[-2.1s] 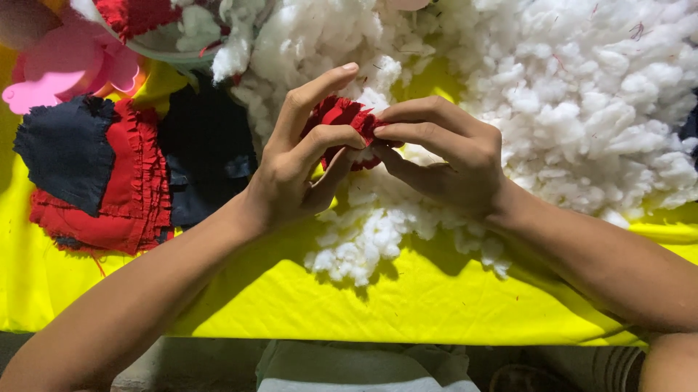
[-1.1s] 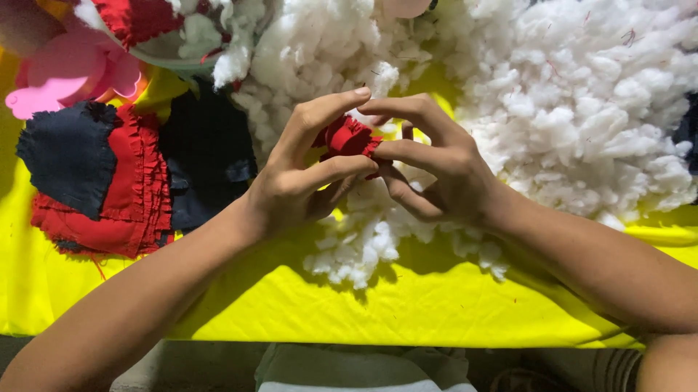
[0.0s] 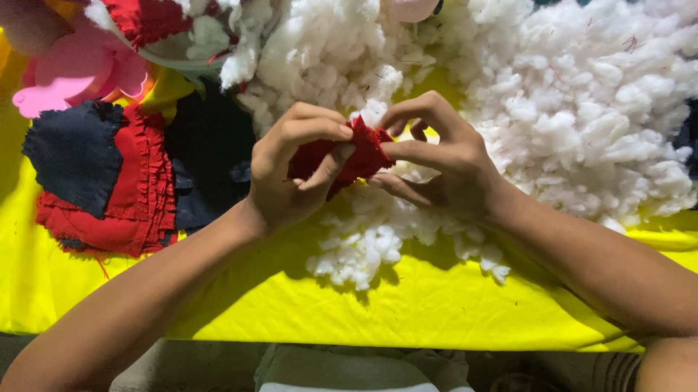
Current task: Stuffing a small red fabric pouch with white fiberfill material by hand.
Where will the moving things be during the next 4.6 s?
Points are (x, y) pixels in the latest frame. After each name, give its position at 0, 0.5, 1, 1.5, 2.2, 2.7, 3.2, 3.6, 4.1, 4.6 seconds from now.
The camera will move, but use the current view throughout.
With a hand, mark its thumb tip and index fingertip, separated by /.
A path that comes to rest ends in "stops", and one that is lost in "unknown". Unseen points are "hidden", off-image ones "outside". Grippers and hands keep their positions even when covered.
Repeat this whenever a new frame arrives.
red fabric pouch with fringed edges: (345, 155) (344, 154) (338, 155) (351, 163) (362, 145) (360, 151) (367, 131) (365, 142) (359, 140) (289, 76)
left hand: (346, 143)/(343, 133) (350, 145)/(341, 116) (365, 164)/(359, 128) (361, 167)/(370, 147) (353, 138)/(348, 115) (363, 151)/(362, 132) (352, 135)/(360, 130) (363, 153)/(369, 141) (363, 155)/(365, 133) (279, 99)/(274, 75)
right hand: (371, 176)/(373, 149) (378, 156)/(380, 129) (370, 180)/(364, 164) (389, 178)/(373, 180) (367, 164)/(379, 175) (373, 181)/(369, 173) (370, 160)/(366, 155) (372, 169)/(366, 155) (368, 169)/(359, 150) (371, 158)/(375, 123)

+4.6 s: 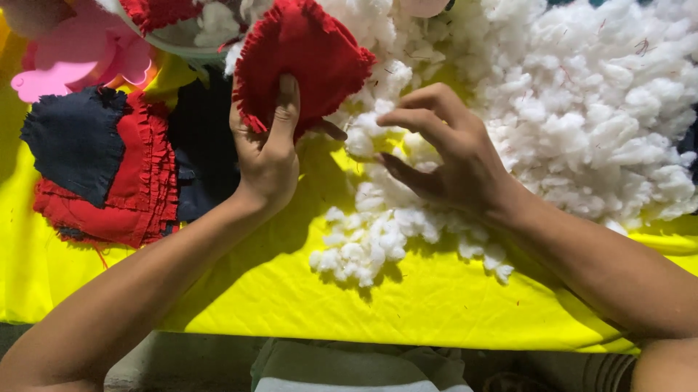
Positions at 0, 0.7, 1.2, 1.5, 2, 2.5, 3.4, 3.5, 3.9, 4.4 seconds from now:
red fabric pouch with fringed edges: (300, 68) (329, 81) (343, 86) (343, 90) (333, 84) (334, 89) (332, 95) (322, 90) (319, 86) (334, 112)
small tuft of white fiberfill: hidden hidden (381, 147) (379, 148) (378, 142) (406, 135) (435, 96) (436, 83) (408, 107) hidden
left hand: (290, 91)/(285, 67) (319, 101)/(317, 85) (325, 111)/(328, 80) (381, 153)/(356, 96) (367, 146)/(320, 78) (373, 148)/(315, 67) (349, 125)/(333, 103) (336, 117)/(327, 85) (328, 101)/(301, 78) (338, 136)/(320, 84)
right hand: (380, 155)/(385, 119) (365, 180)/(366, 155) (369, 162)/(385, 132) (379, 155)/(385, 148) (388, 146)/(396, 146) (433, 123)/(440, 127) (429, 97)/(440, 95) (439, 110)/(441, 79) (402, 105)/(409, 104) (396, 147)/(405, 144)

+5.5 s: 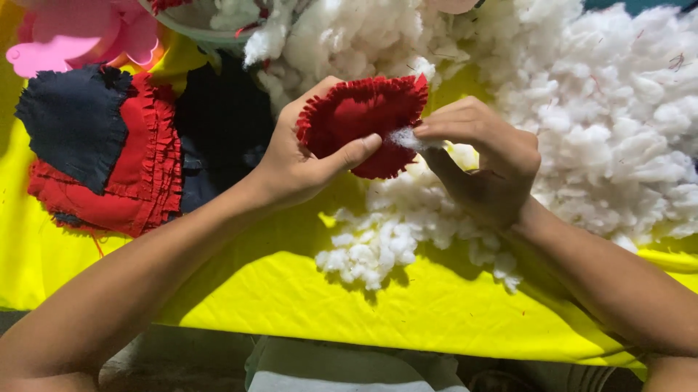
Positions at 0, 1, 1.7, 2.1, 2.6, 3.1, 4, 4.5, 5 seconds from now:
red fabric pouch with fringed edges: (362, 123) (369, 143) (370, 145) (370, 152) (372, 143) (370, 145) (398, 175) (380, 145) (400, 182)
small tuft of white fiberfill: (412, 138) (437, 112) (423, 114) (398, 144) (402, 154) hidden hidden hidden hidden
left hand: (377, 139)/(376, 100) (382, 143)/(406, 107) (377, 134)/(381, 128) (391, 149)/(388, 142) (385, 148)/(397, 151) (385, 200)/(409, 180) (417, 180)/(442, 196) (390, 161)/(374, 106) (403, 191)/(412, 161)
right hand: (421, 139)/(419, 135) (449, 117)/(452, 104) (424, 115)/(426, 111) (399, 151)/(398, 138) (405, 160)/(401, 143) (406, 165)/(405, 117) (418, 200)/(416, 156) (419, 159)/(404, 152) (397, 181)/(421, 180)

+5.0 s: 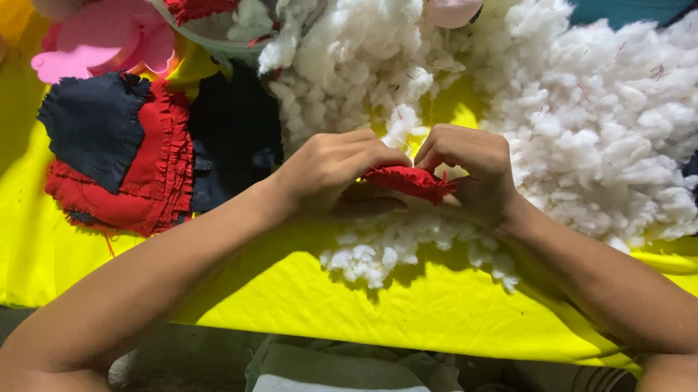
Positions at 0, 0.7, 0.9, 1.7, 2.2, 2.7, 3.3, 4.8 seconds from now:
red fabric pouch with fringed edges: (401, 183) (422, 181) (420, 183) (382, 124) (385, 118) (383, 120) (384, 122) (392, 157)
left hand: (405, 191)/(413, 162) (410, 194)/(423, 122) (401, 176)/(421, 125) (370, 119)/(366, 111) (376, 130)/(368, 107) (371, 126)/(367, 105) (375, 128)/(366, 109) (379, 147)/(368, 167)
right hand: (398, 182)/(421, 181) (402, 174)/(417, 173) (403, 176)/(415, 172) (446, 164)/(441, 143) (426, 153)/(424, 133) (422, 140)/(443, 128) (429, 131)/(444, 129) (392, 186)/(390, 177)

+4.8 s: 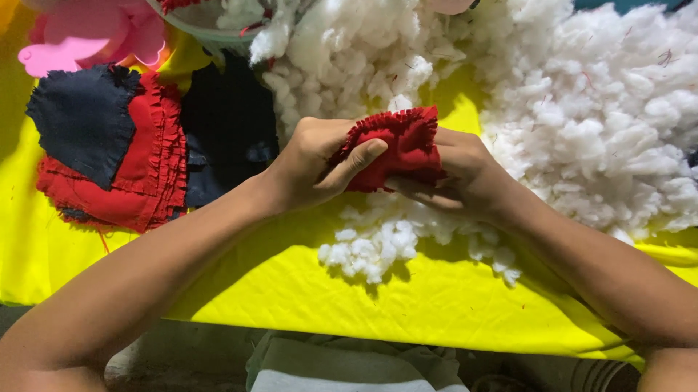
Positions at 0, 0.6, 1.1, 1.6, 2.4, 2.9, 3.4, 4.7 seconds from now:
red fabric pouch with fringed edges: (390, 149) (374, 126) (345, 76) (377, 145) (374, 151) (372, 147) (356, 108) (373, 132)
larger tuft of white fiberfill: hidden hidden hidden hidden (412, 122) (429, 141) (525, 95) (491, 134)
left hand: (377, 138)/(366, 160) (368, 106)/(358, 137) (354, 92)/(332, 61) (370, 157)/(399, 115) (383, 162)/(398, 139) (378, 162)/(383, 135) (364, 121)/(364, 116) (384, 138)/(379, 144)
right hand: (391, 179)/(389, 170) (390, 178)/(389, 159) (391, 165)/(395, 143) (419, 134)/(415, 127) (426, 141)/(424, 112) (422, 141)/(422, 135) (546, 98)/(556, 100) (490, 149)/(502, 132)

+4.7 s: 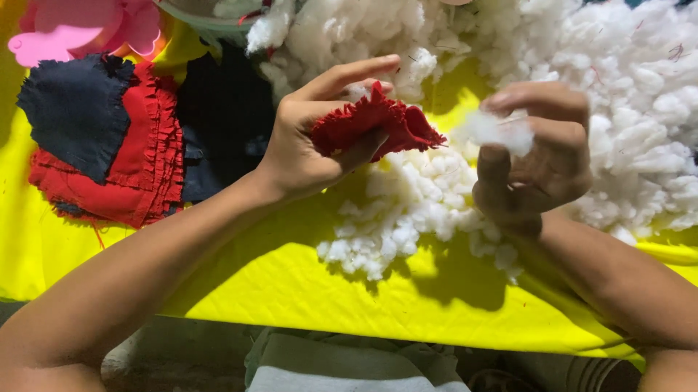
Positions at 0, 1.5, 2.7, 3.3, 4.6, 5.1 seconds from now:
red fabric pouch with fringed edges: (375, 127) (376, 133) (376, 187) (385, 204) (381, 221) (401, 168)
larger tuft of white fiberfill: (498, 131) (453, 122) (431, 150) (412, 154) hidden hidden
left hand: (387, 134)/(381, 140) (390, 142)/(392, 127) (388, 155)/(402, 144) (391, 161)/(393, 144) (397, 174)/(403, 161) (397, 166)/(400, 90)
right hand: (497, 147)/(509, 129) (456, 122)/(477, 117) (411, 156)/(422, 141) (416, 164)/(414, 156) (405, 227)/(392, 211) (432, 187)/(432, 172)

